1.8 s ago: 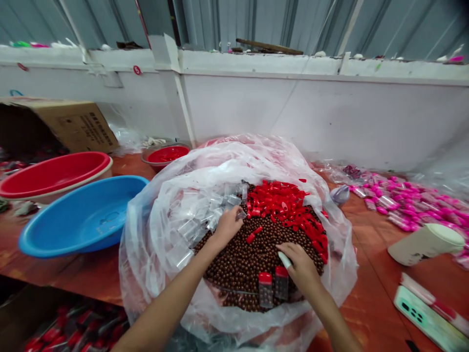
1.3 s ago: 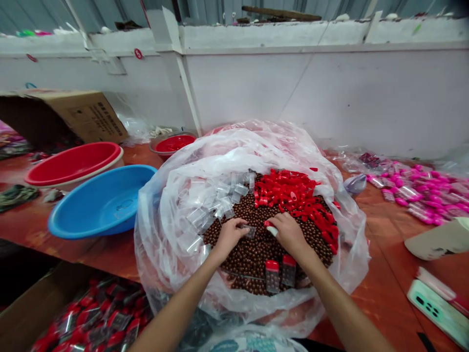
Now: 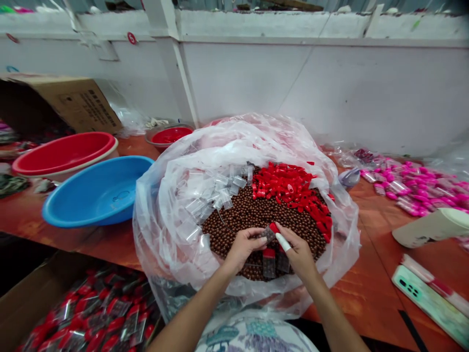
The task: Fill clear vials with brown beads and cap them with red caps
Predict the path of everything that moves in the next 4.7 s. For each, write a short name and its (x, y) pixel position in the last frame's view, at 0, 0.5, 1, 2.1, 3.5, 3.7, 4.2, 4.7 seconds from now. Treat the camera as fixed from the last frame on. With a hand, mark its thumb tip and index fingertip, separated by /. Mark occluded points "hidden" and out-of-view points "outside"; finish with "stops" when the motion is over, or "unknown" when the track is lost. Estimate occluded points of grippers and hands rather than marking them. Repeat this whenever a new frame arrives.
clear plastic vial: (267, 236) (266, 243) (262, 255) (263, 260) (256, 268) stops
red cap: (274, 228) (269, 234) (262, 242) (264, 247) (255, 255) stops
clear plastic vial: hidden hidden hidden hidden (244, 224) (241, 233) (256, 219) (270, 215)
left hand: (268, 241)/(268, 232) (267, 247)/(265, 240) (256, 236)/(265, 239) (260, 237)/(267, 232) (247, 226)/(246, 209) (246, 226)/(244, 219) (256, 220)/(257, 215) (269, 219)/(269, 213)
right hand: (281, 239)/(275, 224) (270, 252)/(271, 228) (266, 262)/(266, 235) (266, 264)/(262, 241) (253, 215)/(249, 211) (255, 200)/(256, 187) (300, 208)/(297, 201) (298, 213)/(286, 202)

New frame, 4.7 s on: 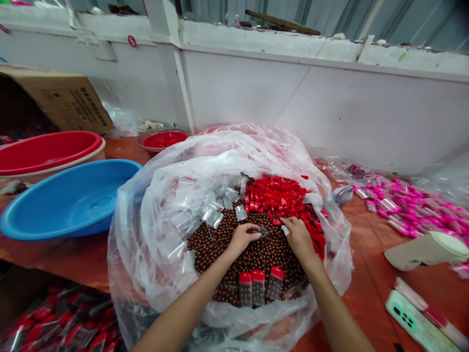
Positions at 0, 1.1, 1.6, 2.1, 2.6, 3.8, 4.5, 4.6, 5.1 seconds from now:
clear plastic vial: (262, 232) (253, 248) (247, 255) (246, 274) (248, 274) (235, 295) stops
red cap: (277, 222) (257, 240) (252, 241) (248, 258) (251, 258) (233, 281) stops
empty clear vial: (240, 212) (240, 212) (240, 212) (240, 212) (240, 212) (241, 212) (241, 233) (240, 252) (261, 241)
red cap: hidden hidden hidden hidden hidden hidden (294, 229) (302, 233) (298, 249)
left hand: (261, 236)/(261, 230) (252, 256)/(253, 243) (245, 250)/(250, 246) (245, 251)/(255, 247) (242, 249)/(258, 248) (239, 220)/(247, 216) (245, 234)/(249, 223) (246, 248)/(247, 234) (268, 242)/(261, 235)
right hand: (292, 231)/(280, 218) (268, 255)/(258, 240) (248, 267)/(252, 242) (249, 288)/(252, 254) (249, 290)/(255, 253) (260, 279)/(256, 254) (297, 238)/(295, 225) (303, 242)/(303, 228) (296, 255)/(298, 240)

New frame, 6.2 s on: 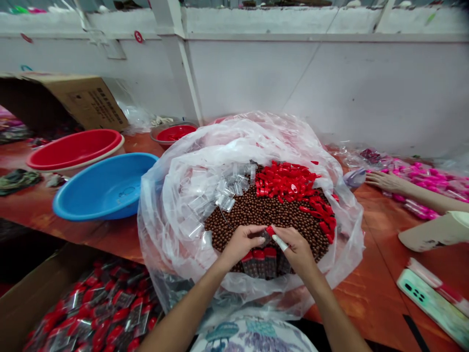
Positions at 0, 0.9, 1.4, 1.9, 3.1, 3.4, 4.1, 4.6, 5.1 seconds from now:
empty clear vial: (262, 236) (264, 243) (264, 245) (266, 256) (261, 261) (264, 261) (249, 267) stops
red cap: (270, 231) (270, 237) (270, 236) (267, 242) (263, 248) (265, 247) (246, 256) stops
clear plastic vial: hidden hidden hidden hidden (226, 205) (226, 201) (245, 224) (264, 217) (266, 217)
red cap: hidden hidden hidden hidden hidden hidden (302, 211) (300, 222) (292, 222)
left hand: (267, 242)/(271, 228) (265, 245)/(270, 232) (269, 245)/(272, 234) (267, 232)/(274, 232) (261, 236)/(270, 233) (231, 213)/(238, 203) (247, 219)/(253, 213) (268, 215)/(265, 203) (268, 218)/(265, 209)
right hand: (279, 239)/(269, 228) (289, 254)/(271, 236) (278, 250)/(272, 234) (265, 263)/(266, 239) (266, 264)/(264, 239) (267, 274)/(265, 241) (313, 222)/(305, 211) (303, 233)/(301, 222) (298, 235)/(297, 223)

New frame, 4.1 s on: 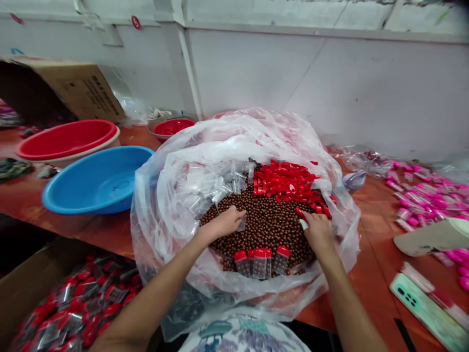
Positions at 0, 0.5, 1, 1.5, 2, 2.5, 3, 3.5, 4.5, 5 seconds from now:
clear plastic vial: (241, 223) (260, 216) (263, 217) (267, 217) (269, 215) (263, 231) (263, 233) (259, 234) (262, 240) (252, 252)
red cap: (300, 212) (297, 223) (289, 223) (295, 224) (296, 226) (281, 221) (267, 220) (273, 218) (259, 225) (254, 236)
left hand: (243, 219)/(249, 212) (265, 214)/(263, 203) (264, 218)/(261, 208) (271, 217)/(267, 209) (268, 217)/(266, 207) (263, 233)/(264, 223) (263, 237)/(264, 225) (260, 236)/(263, 225) (262, 238)/(263, 231) (253, 224)/(267, 236)
right hand: (310, 223)/(303, 212) (299, 235)/(298, 224) (294, 237)/(294, 223) (295, 238)/(296, 226) (294, 239)/(296, 228) (284, 232)/(283, 219) (274, 232)/(272, 221) (278, 232)/(278, 217) (261, 247)/(265, 225) (258, 259)/(259, 234)

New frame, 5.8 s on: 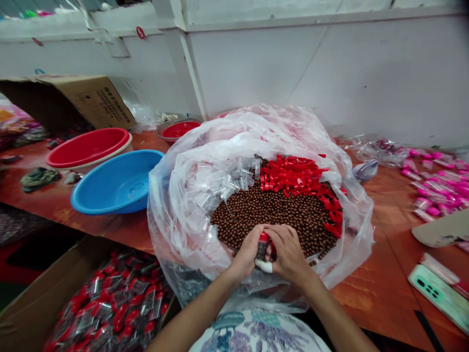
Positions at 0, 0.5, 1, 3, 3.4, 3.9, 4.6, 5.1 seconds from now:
clear plastic vial: hidden hidden hidden (203, 223) (236, 220) (246, 221) (272, 228) (279, 222)
red cap: hidden hidden hidden hidden (287, 189) (288, 211) (300, 232) (306, 230)
left hand: (262, 226)/(272, 227) (260, 262)/(252, 242) (274, 271)/(270, 244) (209, 238)/(220, 237) (238, 209)/(238, 213) (250, 220)/(251, 208) (276, 228)/(276, 226) (282, 224)/(279, 213)
right hand: (265, 256)/(263, 229) (287, 263)/(290, 237) (274, 267)/(286, 233) (277, 250)/(267, 245) (289, 195)/(286, 188) (294, 221)/(290, 210) (306, 241)/(301, 232) (311, 238)/(309, 226)

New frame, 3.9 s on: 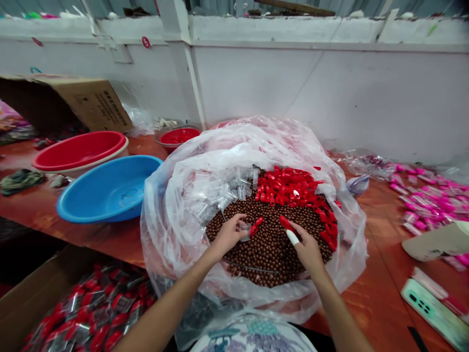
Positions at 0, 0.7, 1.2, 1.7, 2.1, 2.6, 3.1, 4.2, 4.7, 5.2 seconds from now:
clear plastic vial: (244, 233) (270, 241) (277, 234) (270, 240) (267, 246) (268, 249) (267, 249) (266, 253) (270, 257) (268, 261)
red cap: (286, 224) (298, 245) (304, 243) (288, 241) (286, 239) (283, 240) (281, 240) (270, 243) (273, 245) (270, 248)
left hand: (248, 232)/(249, 220) (274, 240)/(274, 238) (280, 237)/(277, 225) (271, 241)/(271, 232) (269, 247)/(269, 237) (267, 251)/(268, 240) (266, 253)/(267, 241) (267, 255)/(267, 244) (270, 256)/(269, 245) (270, 248)/(273, 239)
right hand: (291, 234)/(287, 222) (304, 256)/(299, 246) (309, 252)/(306, 239) (293, 250)/(292, 234) (290, 248)/(287, 232) (288, 247)/(283, 231) (286, 250)/(281, 234) (268, 265)/(273, 239) (268, 265)/(273, 240) (273, 269)/(277, 240)

